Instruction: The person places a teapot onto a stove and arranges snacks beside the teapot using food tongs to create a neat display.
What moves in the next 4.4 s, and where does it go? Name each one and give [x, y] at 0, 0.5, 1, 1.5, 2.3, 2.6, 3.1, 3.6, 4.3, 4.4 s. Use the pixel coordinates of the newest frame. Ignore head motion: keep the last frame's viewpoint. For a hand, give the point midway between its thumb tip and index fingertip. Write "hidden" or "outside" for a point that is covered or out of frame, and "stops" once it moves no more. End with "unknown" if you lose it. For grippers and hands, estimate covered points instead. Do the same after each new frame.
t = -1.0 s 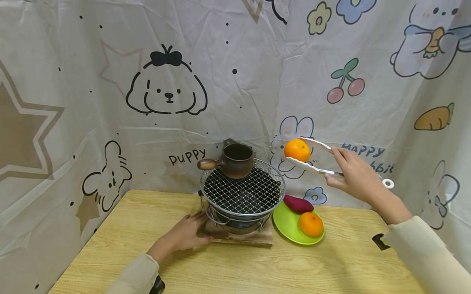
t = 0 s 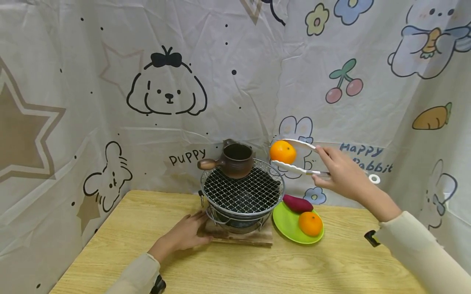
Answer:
white and steel food tongs: [316, 172] [312, 177] [308, 180] [305, 183] [303, 185] stops
orange: [283, 153] [279, 158] [275, 161] [273, 166] [271, 169] stops
right hand: [311, 161] [307, 166] [303, 169] [301, 171] [299, 173] stops

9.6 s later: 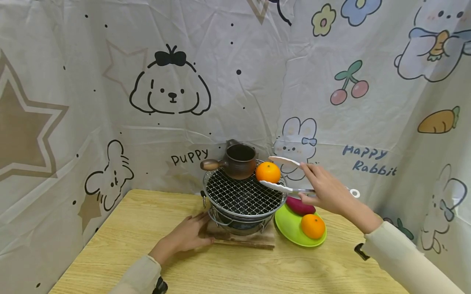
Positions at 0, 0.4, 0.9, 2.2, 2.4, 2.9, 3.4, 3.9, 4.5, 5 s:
white and steel food tongs: [300, 190] [302, 190] [307, 190] [331, 191] [333, 194] [338, 202] [339, 211] [341, 217] [341, 224] [341, 229]
right hand: [297, 178] [299, 178] [304, 177] [328, 178] [330, 180] [332, 189] [331, 197] [333, 203] [333, 210] [332, 215]

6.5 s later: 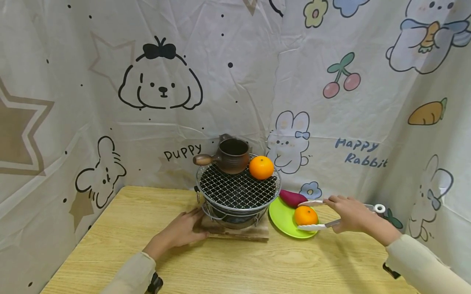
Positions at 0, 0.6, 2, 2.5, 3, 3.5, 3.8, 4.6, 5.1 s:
white and steel food tongs: [332, 224] [330, 223] [323, 217] [322, 214] [321, 211] [321, 203] [322, 196] [318, 184] [319, 172]
orange: [306, 217] [304, 217] [295, 209] [294, 204] [292, 199] [292, 190] [294, 182] [291, 167] [291, 153]
right hand: [324, 214] [323, 214] [317, 206] [315, 203] [314, 199] [314, 192] [316, 185] [315, 173] [317, 163]

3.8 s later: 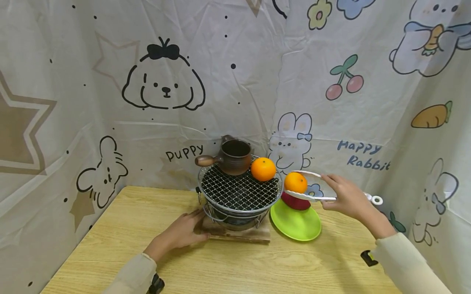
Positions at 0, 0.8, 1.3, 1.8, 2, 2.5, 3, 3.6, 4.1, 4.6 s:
white and steel food tongs: [325, 198] [320, 186] [321, 174] [321, 171] [320, 171] [321, 172] [316, 173] [308, 176] [304, 176] [298, 179]
orange: [296, 184] [293, 169] [293, 155] [291, 147] [290, 147] [289, 147] [282, 148] [273, 152] [268, 154] [262, 157]
right hand: [318, 188] [317, 175] [319, 165] [319, 161] [318, 161] [318, 161] [313, 162] [304, 163] [299, 163] [293, 165]

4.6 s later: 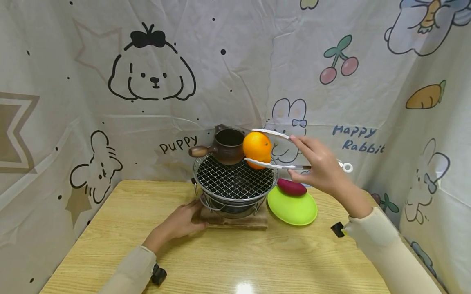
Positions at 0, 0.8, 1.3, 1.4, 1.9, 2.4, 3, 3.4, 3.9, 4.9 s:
white and steel food tongs: [293, 167] [279, 174] [272, 177] [272, 178] [267, 180] [265, 183] [265, 184] [264, 184] stops
orange: [257, 147] [242, 156] [236, 161] [235, 162] [231, 165] [230, 168] [229, 170] [228, 169] [227, 171] [225, 173]
right hand: [288, 154] [274, 160] [268, 163] [267, 164] [263, 167] [261, 169] [260, 171] [259, 170] [258, 170] [256, 172]

